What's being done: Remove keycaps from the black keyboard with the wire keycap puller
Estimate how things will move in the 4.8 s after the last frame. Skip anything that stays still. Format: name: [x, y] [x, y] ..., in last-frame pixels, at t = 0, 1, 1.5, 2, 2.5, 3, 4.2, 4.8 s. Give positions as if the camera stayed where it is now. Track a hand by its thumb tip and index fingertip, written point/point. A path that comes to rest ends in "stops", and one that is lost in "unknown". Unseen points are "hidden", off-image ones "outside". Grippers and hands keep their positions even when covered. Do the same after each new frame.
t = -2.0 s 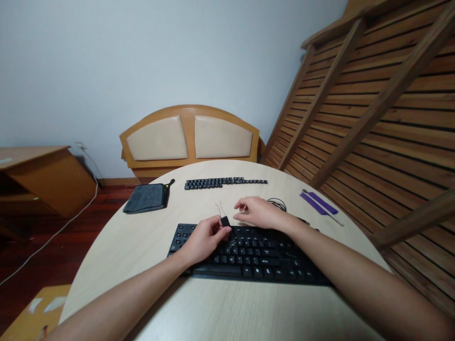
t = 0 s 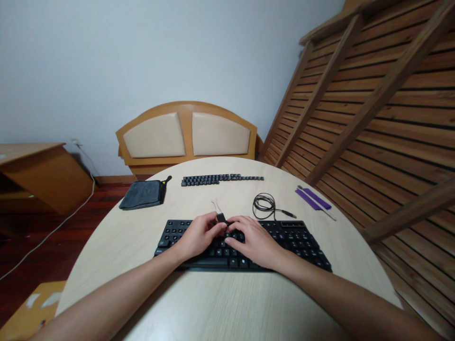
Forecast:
black keycap: hidden [223, 233] [234, 201] [226, 177] [221, 181] stops
right hand: [228, 240]/[228, 235] [226, 237]/[225, 235] [234, 205]/[230, 199] [228, 181]/[224, 178] [225, 182]/[221, 180] [224, 182]/[220, 179] [249, 274]/[232, 223] [236, 275]/[226, 231]

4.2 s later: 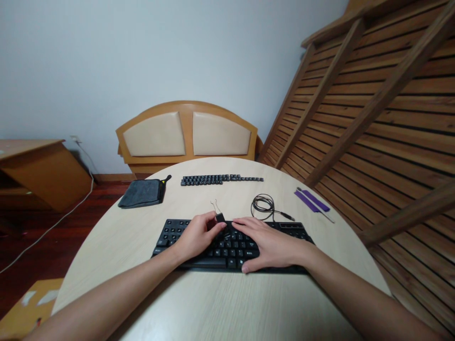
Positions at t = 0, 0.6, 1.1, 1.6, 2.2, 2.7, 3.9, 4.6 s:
wire keycap puller: [220, 218] [220, 216] [221, 217] [222, 218] [227, 227] [224, 222] [218, 217] [218, 216]
black keycap: hidden hidden hidden hidden hidden hidden [222, 236] [237, 184]
left hand: [226, 225]/[223, 230] [226, 222]/[225, 230] [228, 224]/[228, 230] [228, 225]/[226, 232] [230, 233]/[224, 240] [227, 228]/[223, 236] [227, 223]/[224, 230] [225, 221]/[222, 227]
right hand: [248, 275]/[232, 224] [235, 276]/[226, 231] [235, 275]/[227, 234] unknown

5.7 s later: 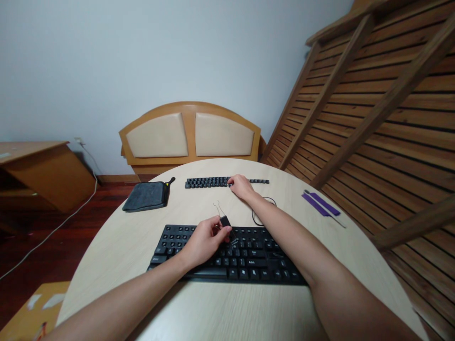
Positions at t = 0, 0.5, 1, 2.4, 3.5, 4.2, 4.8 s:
left hand: [232, 227]/[228, 234] [231, 227]/[228, 234] [233, 229]/[230, 236] [235, 230]/[232, 239] [235, 236]/[230, 243] [234, 231]/[230, 237] [235, 235]/[228, 242]
right hand: [234, 186]/[228, 183] [233, 185]/[228, 183] [236, 197]/[234, 192] [243, 287]/[233, 240] [235, 248]/[234, 244] stops

